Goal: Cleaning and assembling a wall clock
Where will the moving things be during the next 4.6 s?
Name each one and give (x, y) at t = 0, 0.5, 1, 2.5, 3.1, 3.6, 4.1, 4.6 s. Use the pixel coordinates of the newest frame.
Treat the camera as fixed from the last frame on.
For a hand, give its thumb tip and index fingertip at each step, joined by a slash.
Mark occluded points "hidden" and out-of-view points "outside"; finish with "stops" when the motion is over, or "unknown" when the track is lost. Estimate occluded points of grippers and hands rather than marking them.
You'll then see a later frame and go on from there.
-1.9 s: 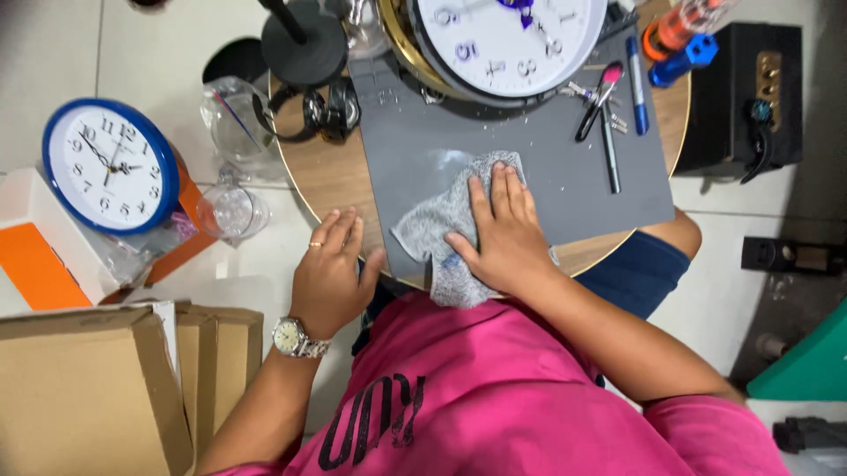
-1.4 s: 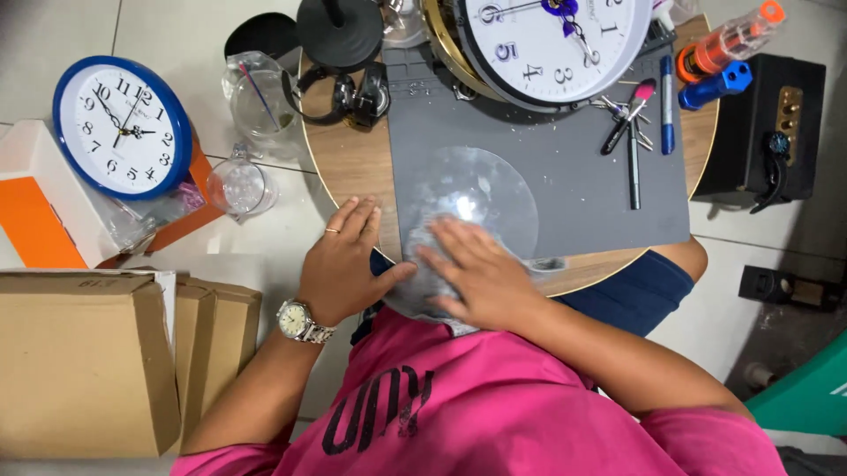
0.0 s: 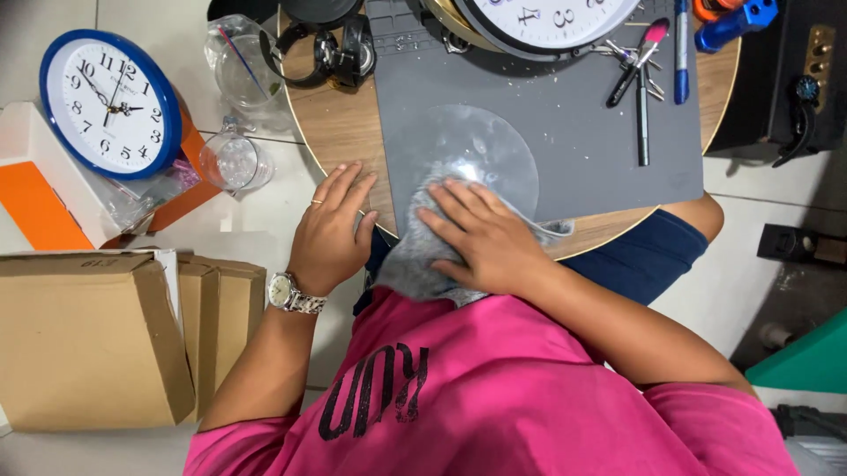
grey cleaning cloth: (437, 249) (453, 220) (508, 228) (552, 180) (570, 183) (501, 148) (535, 108) (558, 147)
clear round clock glass: (457, 178) (457, 178) (457, 178) (459, 152) (379, 134) (241, 155) (240, 150) (266, 146)
left hand: (375, 213)/(374, 175) (376, 216)/(376, 177) (418, 271)/(420, 215) (372, 136)/(377, 144) (266, 161)/(276, 166) (105, 233)/(124, 233) (98, 233)/(120, 230) (134, 212)/(156, 221)
right hand: (433, 266)/(421, 208) (437, 214)/(436, 167) (517, 248)/(522, 202) (536, 211)/(539, 171) (605, 168)/(589, 182) (461, 194)/(462, 154) (516, 149)/(503, 123) (536, 164)/(530, 143)

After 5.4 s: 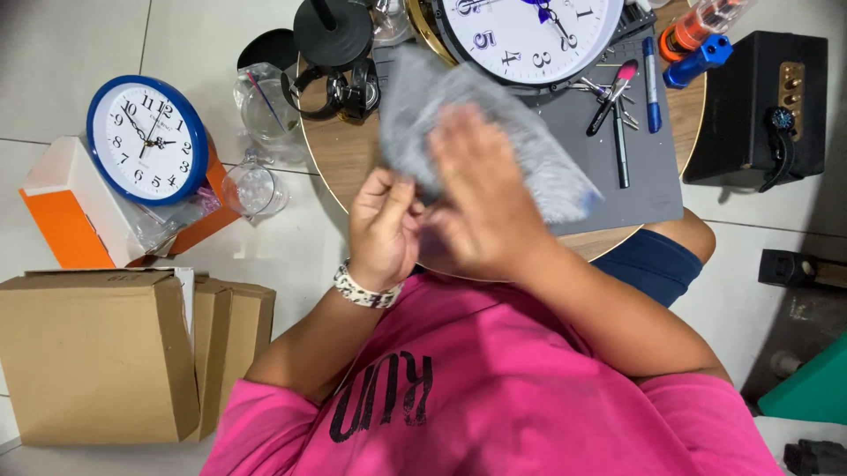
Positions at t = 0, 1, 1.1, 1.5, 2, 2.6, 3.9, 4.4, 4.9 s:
grey cleaning cloth: (483, 132) (550, 123) (507, 122) (472, 155) (478, 185) (485, 179) (478, 184) (477, 187) (445, 184)
clear round clock glass: (470, 172) (473, 165) (477, 170) (447, 177) (447, 172) (453, 179) stops
left hand: (400, 174)/(405, 178) (373, 167)/(381, 174) (385, 160)/(392, 167) (369, 147)/(375, 154) (366, 170)/(371, 177) (368, 188)/(366, 184) (367, 29)/outside (379, 52)/(372, 6) (364, 177)/(370, 159)
right hand: (426, 224)/(428, 144) (483, 215)/(504, 147) (452, 217)/(462, 150) (436, 240)/(437, 185) (450, 260)/(447, 207) (458, 243)/(457, 199) (442, 246)/(444, 201) (438, 253)/(438, 207) (439, 239)/(428, 198)

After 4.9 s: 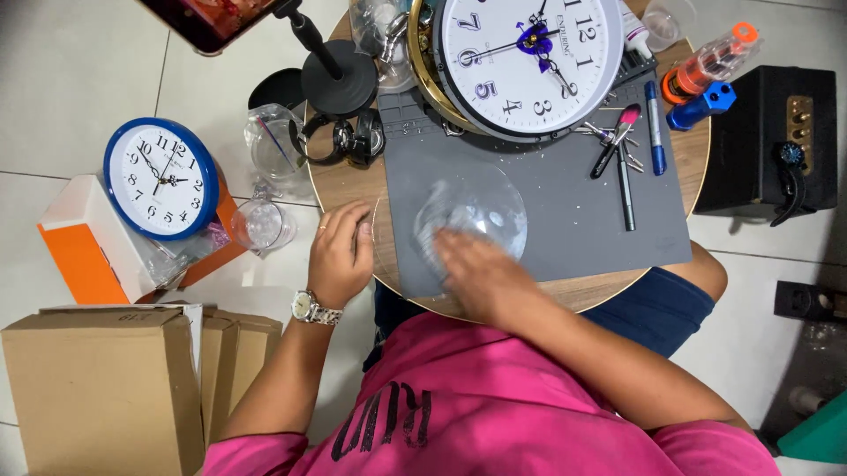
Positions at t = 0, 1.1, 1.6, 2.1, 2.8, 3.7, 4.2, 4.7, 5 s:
grey cleaning cloth: (447, 231) (455, 246) (504, 212) (455, 246) (486, 200) (451, 180) (417, 208) (539, 212) (533, 213)
left hand: (366, 227)/(372, 208) (376, 235)/(379, 213) (381, 235)/(382, 214) (381, 236)/(384, 216) (379, 237)/(385, 218) (368, 236)/(364, 204) (366, 235)/(370, 208) (387, 233)/(359, 190) (372, 206)/(375, 197)
right hand: (442, 286)/(430, 246) (440, 296)/(438, 249) (474, 254)/(484, 211) (453, 300)/(441, 258) (462, 243)/(463, 202) (432, 229)/(431, 187) (408, 252)/(398, 216) (508, 264)/(520, 223) (510, 261)/(516, 223)

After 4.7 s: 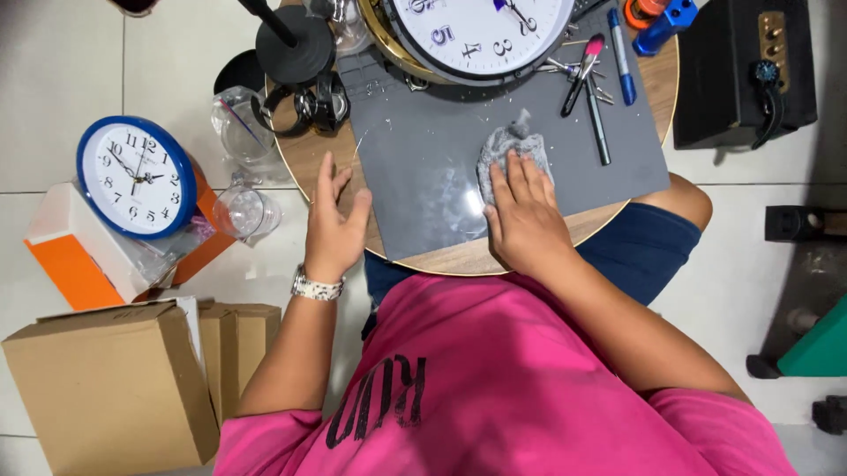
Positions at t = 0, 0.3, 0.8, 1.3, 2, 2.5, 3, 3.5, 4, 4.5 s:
grey cleaning cloth: (513, 159) (510, 161) (517, 195) (571, 312) (561, 229) (562, 212) (566, 175) stops
clear round clock glass: (417, 182) (419, 181) (467, 234) (454, 255) (402, 245) (380, 150) (509, 123) (609, 95) (618, 110) (687, 119)
white-faced clock body with black back: (479, 13) (479, 13) (479, 13) (479, 13) (479, 13) (479, 13) (479, 13) (479, 13) outside (531, 67)
left hand: (362, 196)/(327, 156) (342, 171)/(345, 163) (369, 202)/(383, 180) (351, 226)/(372, 215) (304, 226)/(321, 210) (285, 176)/(296, 154) (395, 92)/(410, 65) outside outside (431, 79)/(442, 74)
right hand: (487, 212)/(494, 170) (488, 209)/(489, 171) (545, 155)/(496, 153) (561, 291)/(583, 310) (584, 230)/(566, 230) (579, 188)/(569, 196) (627, 158)/(603, 134) (674, 162)/(674, 151) (688, 188)/(687, 180) (751, 198)/(749, 185)

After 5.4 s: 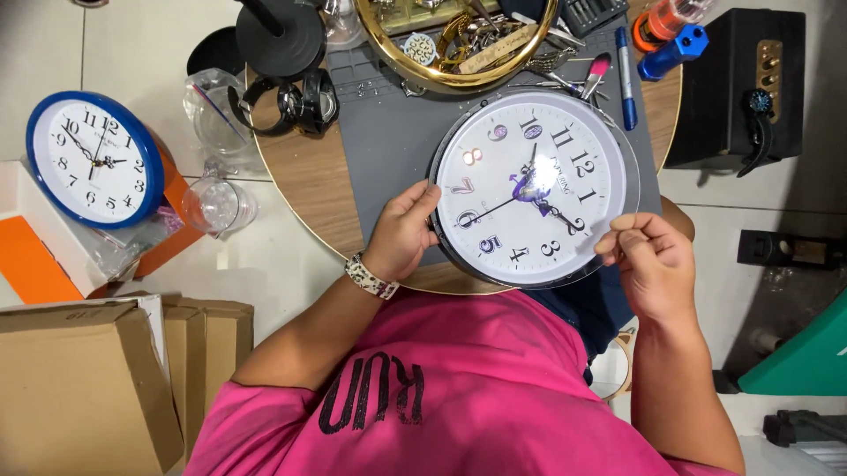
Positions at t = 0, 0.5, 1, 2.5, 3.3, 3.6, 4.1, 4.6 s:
clear round clock glass: (540, 185) (534, 186) (527, 188) (418, 193) (418, 193) (418, 193) (425, 194) (416, 199)
white-faced clock body with black back: (529, 189) (530, 190) (526, 188) (426, 187) (417, 194) (417, 194) (423, 195) (416, 199)
gold clock rim: (457, 11) (457, 11) (457, 11) outside (443, 191) (431, 168) (434, 210) (416, 202)
left hand: (437, 189)/(449, 186) (437, 188)/(447, 198) (437, 190)/(451, 195) (356, 222)/(360, 211) (325, 245)/(340, 246) (308, 219)/(326, 215) (331, 173)/(349, 177) (301, 192)/(320, 196)
right hand: (626, 232)/(613, 228) (622, 223)/(620, 203) (613, 226)/(626, 192) (494, 83)/(487, 73) (548, 168)/(564, 130) (548, 199)/(560, 175) (523, 259)/(512, 244) (518, 238)/(507, 211)

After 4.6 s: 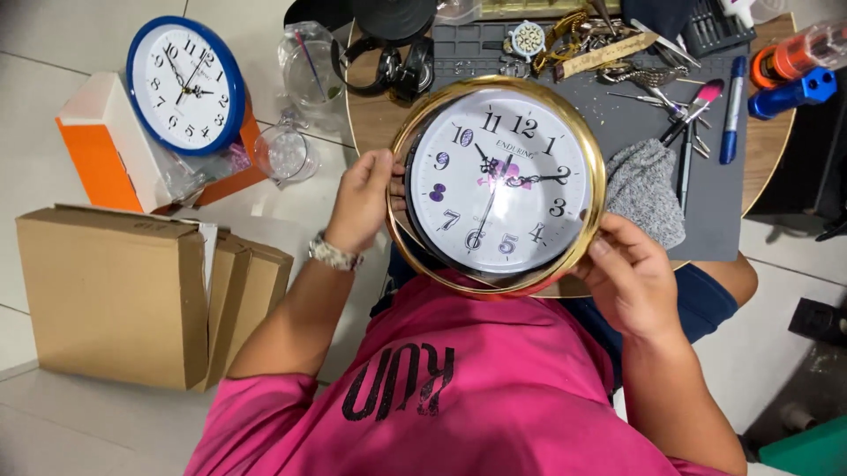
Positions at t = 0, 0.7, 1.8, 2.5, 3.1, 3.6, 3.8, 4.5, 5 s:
grey cleaning cloth: (644, 192) (644, 192) (644, 192) (644, 192) (678, 197) (712, 203) (688, 180) (796, 326) hidden
white-faced clock body with black back: (496, 182) (501, 180) (507, 179) (505, 177) (499, 195) (534, 191) stops
gold clock rim: (495, 185) (508, 180) (505, 179) (506, 166) (497, 196) (534, 191) stops
left hand: (384, 152)/(398, 161) (404, 144)/(415, 147) (412, 146)/(418, 158) (363, 172)/(375, 158) (398, 188)/(398, 169) (445, 168)/(446, 154) (483, 176)/(491, 134) (563, 229)/(577, 191) (492, 103)/(498, 75)
right hand: (593, 242)/(586, 214) (608, 237)/(629, 186) (582, 221)/(598, 212) (613, 243)/(614, 221) (579, 200)/(584, 177) (614, 208)/(634, 192) (669, 208)/(716, 170) (813, 347)/(817, 335) (750, 213)/(774, 196)

